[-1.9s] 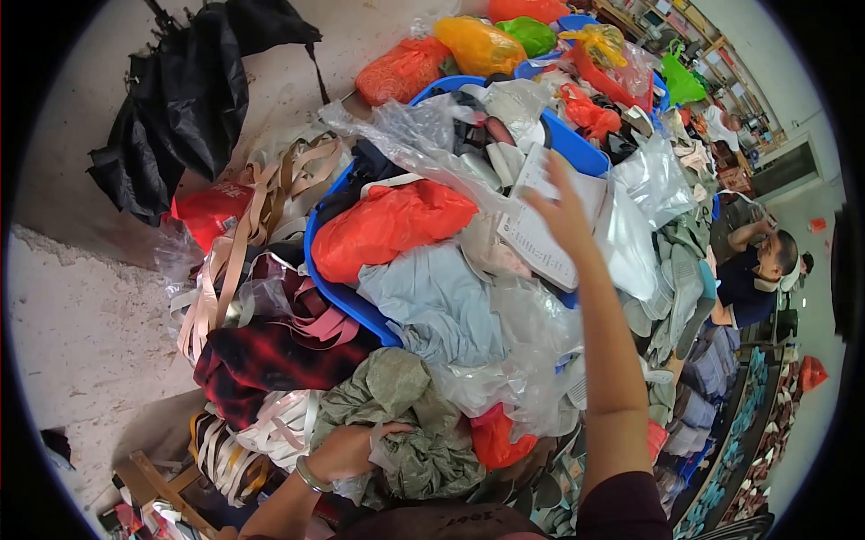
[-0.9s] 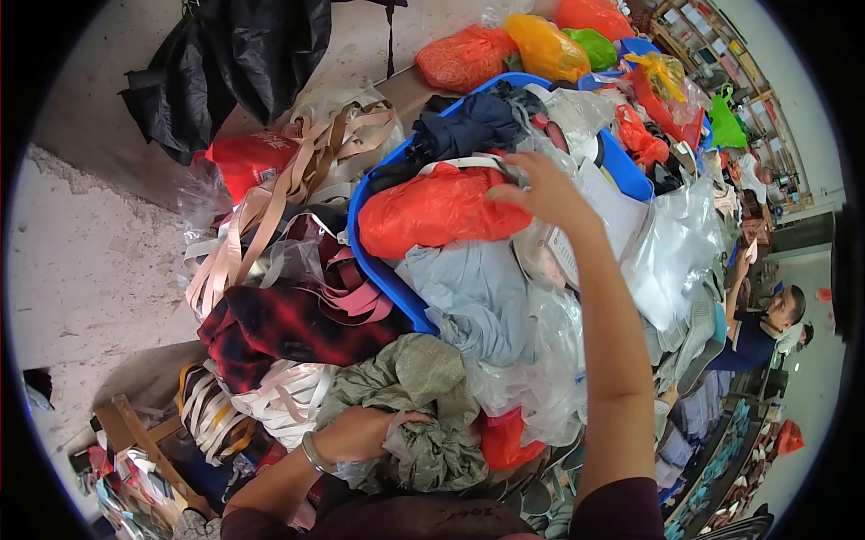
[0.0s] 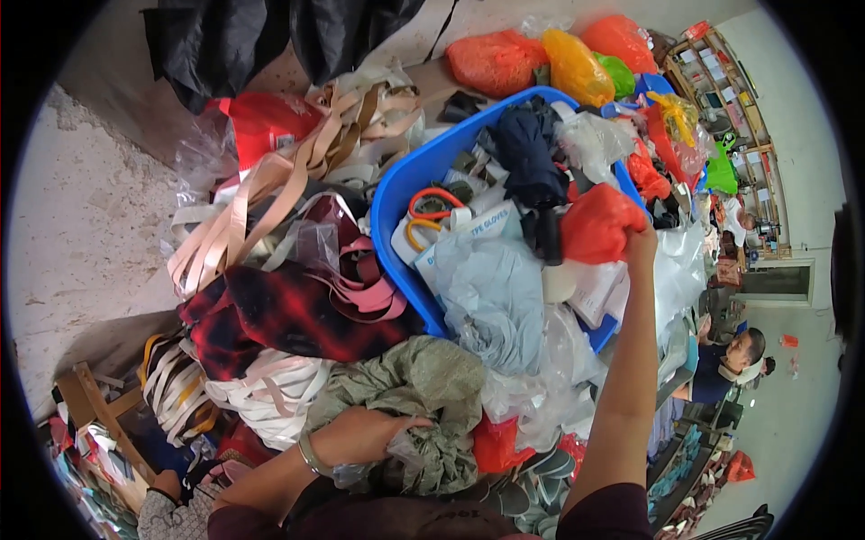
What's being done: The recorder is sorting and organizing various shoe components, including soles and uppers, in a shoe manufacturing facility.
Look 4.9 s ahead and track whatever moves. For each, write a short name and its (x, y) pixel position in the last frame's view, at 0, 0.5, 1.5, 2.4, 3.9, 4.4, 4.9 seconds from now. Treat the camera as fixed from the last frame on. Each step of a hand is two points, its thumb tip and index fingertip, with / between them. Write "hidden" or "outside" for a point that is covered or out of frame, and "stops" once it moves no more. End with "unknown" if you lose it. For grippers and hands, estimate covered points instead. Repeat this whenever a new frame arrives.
large red plastic bag: (601, 224) (591, 209) (590, 242) (599, 270) stops
gray-blue plastic mailer bag: (493, 300) (493, 300) (493, 300) (522, 310) (651, 261) (664, 297) (766, 242)
olive green woven sack: (406, 408) (408, 409) (406, 408) (411, 417) (409, 426) (409, 425) (414, 418)
crumpled clear plastic scrap: (396, 450) (401, 450) (400, 444) (383, 432) (381, 421) (381, 425) (375, 433)
left hand: (397, 453)/(430, 421) (388, 448)/(431, 421) (392, 445)/(425, 418) (390, 449)/(408, 425) (383, 440)/(407, 421) (386, 441)/(408, 423) (380, 446)/(404, 426)
right hand: (618, 223)/(620, 207) (621, 193)/(629, 172) (579, 244)/(588, 227) (537, 319)/(549, 294) (714, 286)/(686, 275) (709, 295)/(699, 264) (801, 255)/(797, 242)

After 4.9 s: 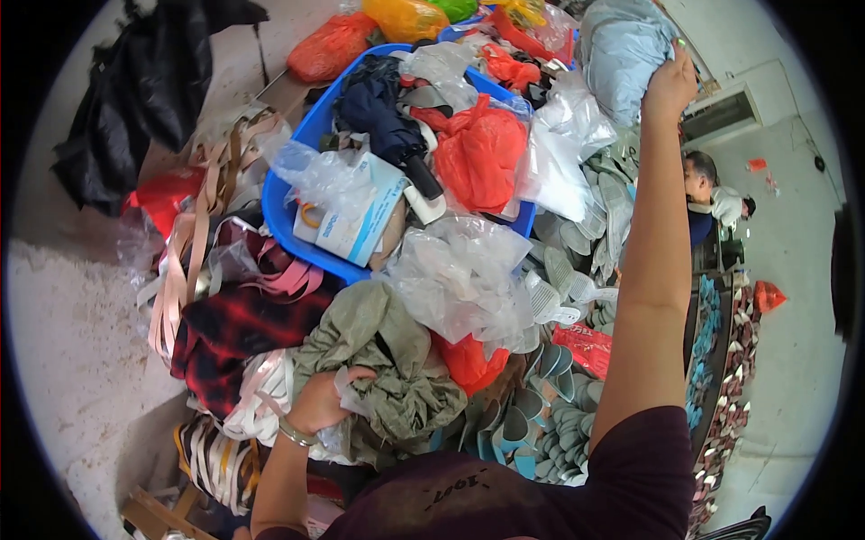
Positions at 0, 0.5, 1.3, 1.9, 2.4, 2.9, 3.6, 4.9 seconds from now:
gray-blue plastic mailer bag: (627, 57) (437, 104) (434, 112) stops
disposable glove box: (358, 209) (358, 209) (369, 193) (358, 202) (383, 82) (386, 172) stops
large crumpled clear plastic bag: (462, 279) (462, 279) (462, 279) (462, 279) (462, 279) (462, 279) (510, 224) (428, 253)
olive green woven sack: (378, 367) (377, 368) (368, 363) (371, 366) (373, 366) (373, 364) (379, 371) (340, 387)
crumpled clear plastic scrap: (351, 394) (346, 399) (351, 399) (354, 396) (355, 396) (350, 392) (345, 388) (301, 401)
left hand: (363, 405)/(372, 377) (364, 412)/(372, 381) (365, 410)/(375, 377) (362, 409)/(376, 375) (364, 407)/(376, 375) (365, 407)/(374, 376) (365, 398)/(371, 374) (325, 410)/(328, 387)
right hand: (673, 49)/(666, 42) (437, 108)/(441, 90) (339, 245)/(312, 220) (371, 235)/(334, 220) (388, 103)/(387, 76) (424, 276)/(393, 228) (539, 211)/(528, 192) (398, 213)/(399, 214)

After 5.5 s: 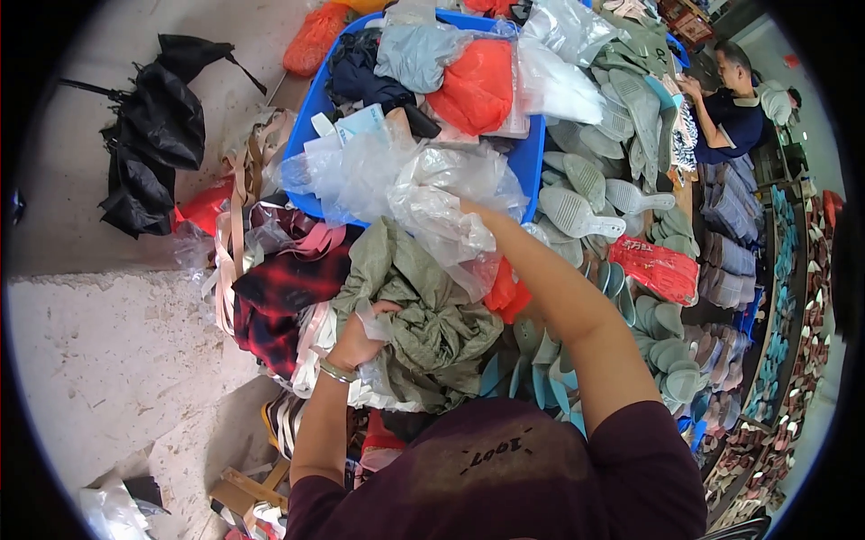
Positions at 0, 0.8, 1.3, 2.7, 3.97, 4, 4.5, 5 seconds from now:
large red plastic bag: (476, 86) (454, 72) (328, 174) (337, 165) stops
gray-blue plastic mailer bag: (416, 54) (416, 54) (416, 54) (336, 87) stops
white printed notepad: (511, 121) (511, 121) (511, 121) (511, 121) (490, 39) (490, 40) (478, 91) (483, 97)
large crumpled clear plastic bag: (443, 200) (461, 209) stops
left hand: (390, 333)/(399, 314) (394, 339)/(402, 316) (395, 346)/(401, 321) (399, 345)/(407, 320) (396, 349)/(403, 321) stops
right hand: (429, 221)/(424, 202) (479, 86)/(469, 67) (344, 196)/(349, 185) (376, 118)/(363, 85) (532, 47)/(526, 22) (531, 48)/(523, 22) (492, 58)/(476, 45) (431, 152)/(418, 128)

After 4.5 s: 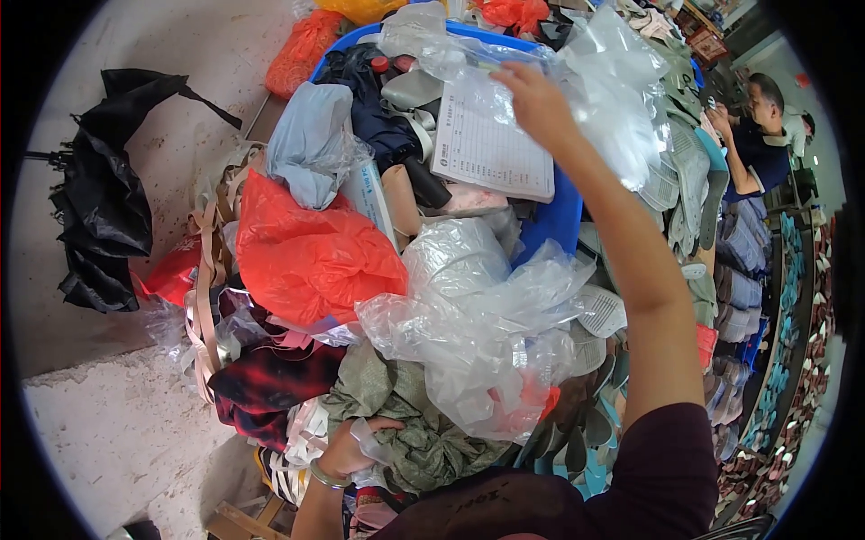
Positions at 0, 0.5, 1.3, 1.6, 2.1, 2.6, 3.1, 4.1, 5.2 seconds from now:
large crumpled clear plastic bag: (473, 324) (473, 324) (473, 324) (473, 324) (473, 324) (473, 324) (462, 342) (490, 310) (490, 310)
olive green woven sack: (406, 421) (410, 419) (410, 440) (404, 445) (369, 514) (301, 336) (428, 149) (439, 123) (443, 155)
stack of clear packaging bags: (618, 128) (618, 128) (618, 128) (618, 128) (618, 128) (618, 128) (618, 128) (603, 85) (554, 179)
crumpled clear plastic scrap: (366, 440) (364, 434) (353, 491) (360, 484) outside (52, 304) (396, 64) (372, 56) hidden
left hand: (392, 455)/(399, 427) (386, 447)/(394, 427) (377, 494)/(382, 476) (385, 487)/(387, 471) outside/(289, 524) unknown
right hand: (513, 92)/(494, 73) (430, 224)/(414, 190) (504, 398)/(504, 363) (464, 466)/(465, 422) (391, 514)/(360, 490) outside (483, 347)/(465, 291) (612, 116)/(602, 93) (511, 232)/(498, 222)

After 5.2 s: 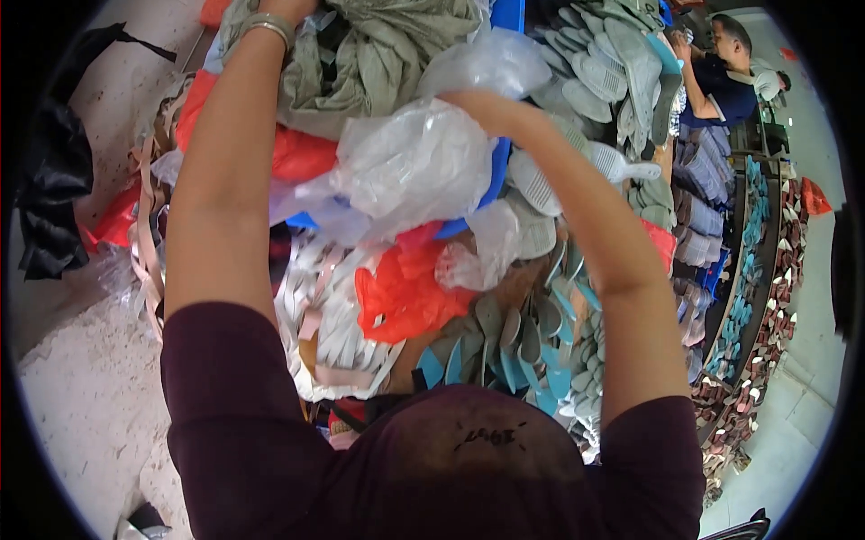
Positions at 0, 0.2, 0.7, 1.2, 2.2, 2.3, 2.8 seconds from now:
olive green woven sack: (372, 54) (348, 65) (292, 82) stops
small red plastic bag: (408, 292) (408, 292) (406, 327) (363, 233) (381, 195) stops
small clear plastic bag: (482, 248) (482, 248) (455, 250) (449, 206) hidden hidden hidden
crumpled clear plastic scrap: hidden hidden (346, 315) (324, 252) (324, 149) (259, 204) (428, 419)
left hand: outside outside (375, 327)/(368, 289) (332, 253)/(338, 240) (336, 180)/(346, 167) (308, 224)/(313, 199) (435, 434)/(437, 426)
right hand: (442, 119)/(430, 112) (503, 218)/(493, 167) (487, 253)/(481, 240) (446, 223)/(444, 208) (451, 238)/(446, 224) (455, 333)/(444, 317) (466, 427)/(451, 417)

